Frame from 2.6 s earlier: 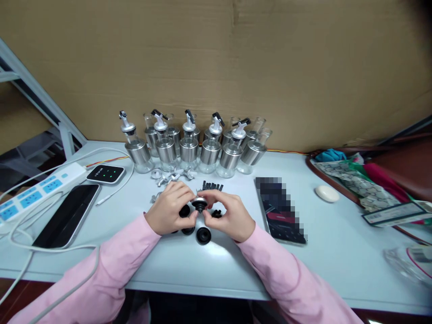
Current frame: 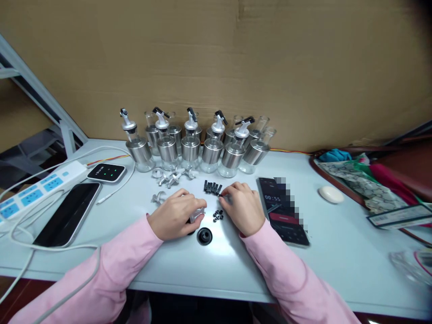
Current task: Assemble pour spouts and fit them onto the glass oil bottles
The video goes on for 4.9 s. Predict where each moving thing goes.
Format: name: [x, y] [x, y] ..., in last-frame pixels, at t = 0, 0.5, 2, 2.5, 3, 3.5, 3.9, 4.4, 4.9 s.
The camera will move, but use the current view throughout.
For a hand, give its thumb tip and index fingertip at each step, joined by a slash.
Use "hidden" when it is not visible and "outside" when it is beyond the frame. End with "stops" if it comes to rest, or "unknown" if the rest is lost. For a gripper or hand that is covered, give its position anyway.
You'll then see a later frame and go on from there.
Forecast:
black spout flip lever: [220, 193] hidden [212, 199] [210, 209] [208, 215] [206, 206] [208, 204] [215, 193] [211, 189]
left hand: [201, 212]/[205, 209] [199, 205]/[207, 200] [201, 204]/[201, 202] [203, 205]/[202, 203] [204, 207]/[201, 207] [200, 200]/[198, 200] [200, 199]/[196, 198] [201, 201]/[198, 198] [203, 204]/[198, 195]
right hand: [222, 196]/[221, 198] [224, 195]/[222, 197] [218, 192]/[220, 197] [214, 198]/[213, 204] [207, 196]/[205, 200] [202, 205]/[203, 201] [204, 198]/[205, 201] [210, 195]/[214, 189] [214, 193]/[208, 187]

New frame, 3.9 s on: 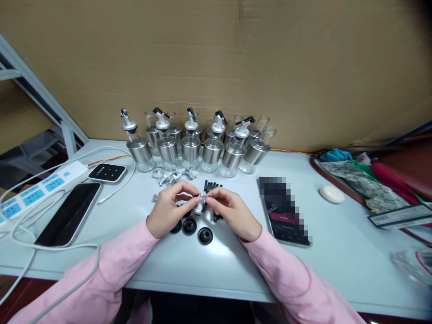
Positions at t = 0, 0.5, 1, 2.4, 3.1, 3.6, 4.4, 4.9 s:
silver pour spout with black stopper: [200, 206] [202, 207] [203, 209] [202, 211] [205, 206] [214, 202] [216, 208] [214, 210]
black spout flip lever: [209, 203] [215, 192] [211, 189] [205, 199] [200, 193] [205, 198] [206, 202] [206, 205]
left hand: [200, 199]/[196, 197] [202, 200]/[198, 198] [203, 204]/[199, 194] [203, 205]/[199, 202] [199, 197]/[191, 199] [205, 208]/[199, 203] [207, 211]/[206, 202] [210, 214]/[210, 207]
right hand: [204, 198]/[206, 201] [210, 194]/[215, 189] [214, 193]/[208, 187] [205, 202]/[201, 199] [204, 205]/[201, 195] [210, 197]/[207, 188] [199, 213]/[205, 198] [204, 215]/[210, 200]

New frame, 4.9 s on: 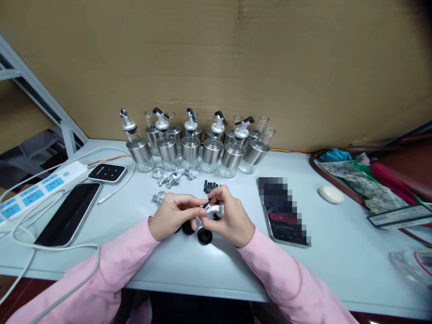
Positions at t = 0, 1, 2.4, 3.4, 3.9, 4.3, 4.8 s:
silver pour spout with black stopper: [214, 210] [218, 206] [216, 206] [247, 181] [271, 151] [262, 173] [243, 178]
black spout flip lever: [205, 205] [209, 201] [210, 201] [240, 176] [267, 145] [258, 168] [241, 172]
glass oil bottle with steel sleeve: [255, 152] [255, 152] [255, 152] [255, 152] [254, 161] [245, 185] [205, 201]
left hand: [210, 214]/[209, 207] [207, 206]/[212, 200] [202, 208]/[211, 200] [196, 204]/[208, 194] [193, 200]/[205, 195] [197, 204]/[206, 200] [212, 227]/[202, 178]
right hand: [204, 215]/[210, 200] [203, 209]/[217, 192] [201, 209]/[215, 190] [232, 179]/[244, 161] [258, 150]/[265, 142] [251, 168]/[258, 167] [218, 172]/[232, 174]

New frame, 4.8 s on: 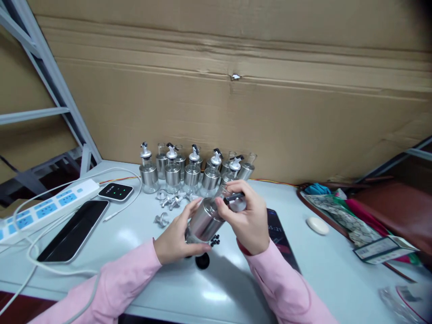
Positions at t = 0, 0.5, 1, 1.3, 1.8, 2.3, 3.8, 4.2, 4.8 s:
silver pour spout with black stopper: [236, 202] [236, 182] [232, 172] [225, 180] [220, 183] [222, 188] [262, 166] stops
black spout flip lever: [234, 197] [243, 184] [241, 165] [235, 167] [232, 172] [233, 178] [266, 159] stops
glass oil bottle with steel sleeve: [206, 221] [201, 218] [202, 220] [202, 223] [201, 224] [202, 227] [249, 185] stops
left hand: [211, 246]/[203, 202] [207, 238]/[204, 214] [208, 241]/[206, 216] [207, 244]/[206, 219] [205, 245]/[206, 219] [207, 250]/[207, 224] unknown
right hand: [217, 196]/[227, 198] [252, 156]/[234, 173] [233, 158]/[229, 163] [223, 161]/[219, 175] [216, 166]/[215, 178] [216, 174]/[217, 186] [280, 187]/[280, 179] [195, 215]/[194, 206] [193, 202]/[188, 200]

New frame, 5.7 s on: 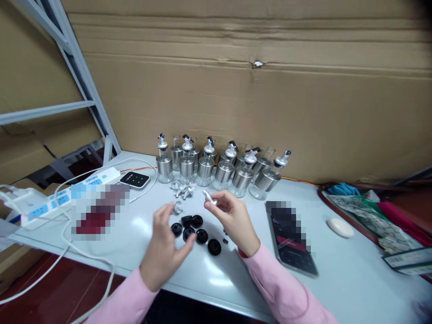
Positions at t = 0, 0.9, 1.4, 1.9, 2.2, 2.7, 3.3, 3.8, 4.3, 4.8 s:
silver pour spout body: [210, 199] [212, 206] [210, 210] [210, 214] [205, 203] [206, 205] [209, 208] [212, 213] stops
small black spout tip: [225, 241] [225, 241] [225, 241] [225, 241] [225, 241] [225, 241] [224, 219] [228, 211] [224, 208] [222, 210]
left hand: [187, 230]/[173, 201] [209, 217]/[218, 210] [203, 211]/[214, 211] [204, 213]/[209, 215] [198, 205]/[202, 205] [199, 207]/[204, 206] [200, 208]/[205, 209] [204, 214]/[208, 216] stops
right hand: [205, 202]/[209, 199] [218, 201]/[216, 199] [215, 207]/[213, 203] [217, 213]/[215, 207] [231, 241]/[221, 233] [225, 242]/[220, 235] [225, 217]/[224, 214] [224, 213]/[232, 213] [225, 212]/[227, 213] [223, 214]/[224, 213]

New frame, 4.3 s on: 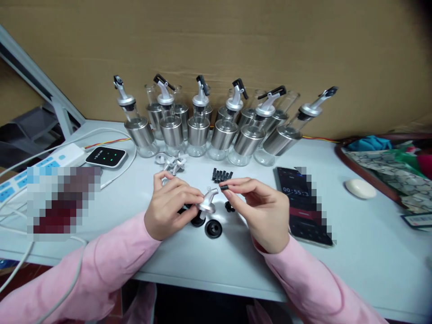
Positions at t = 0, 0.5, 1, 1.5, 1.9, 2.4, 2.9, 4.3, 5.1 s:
silver pour spout body: [208, 201] [208, 202] [207, 202] [205, 203] [206, 201] [223, 189] [225, 191] [224, 179] [210, 200]
small black spout tip: [224, 187] [221, 190] [220, 191] [218, 192] [219, 190] [236, 180] [233, 175] hidden hidden
black round spout stopper: hidden hidden hidden hidden hidden [179, 201] [179, 201] [209, 197] [192, 203]
left hand: [199, 198]/[200, 203] [199, 198]/[201, 203] [198, 198]/[201, 202] [196, 197]/[201, 202] [197, 195]/[203, 197] [174, 182]/[183, 177] [186, 198]/[188, 196] [197, 195]/[201, 195] [199, 198]/[194, 204]
right hand: [225, 193]/[228, 196] [222, 195]/[224, 196] [220, 196]/[222, 196] [219, 198]/[220, 200] [219, 194]/[222, 196] [232, 183]/[239, 183] [233, 182]/[235, 175] [239, 176]/[237, 185] [228, 196]/[228, 199]

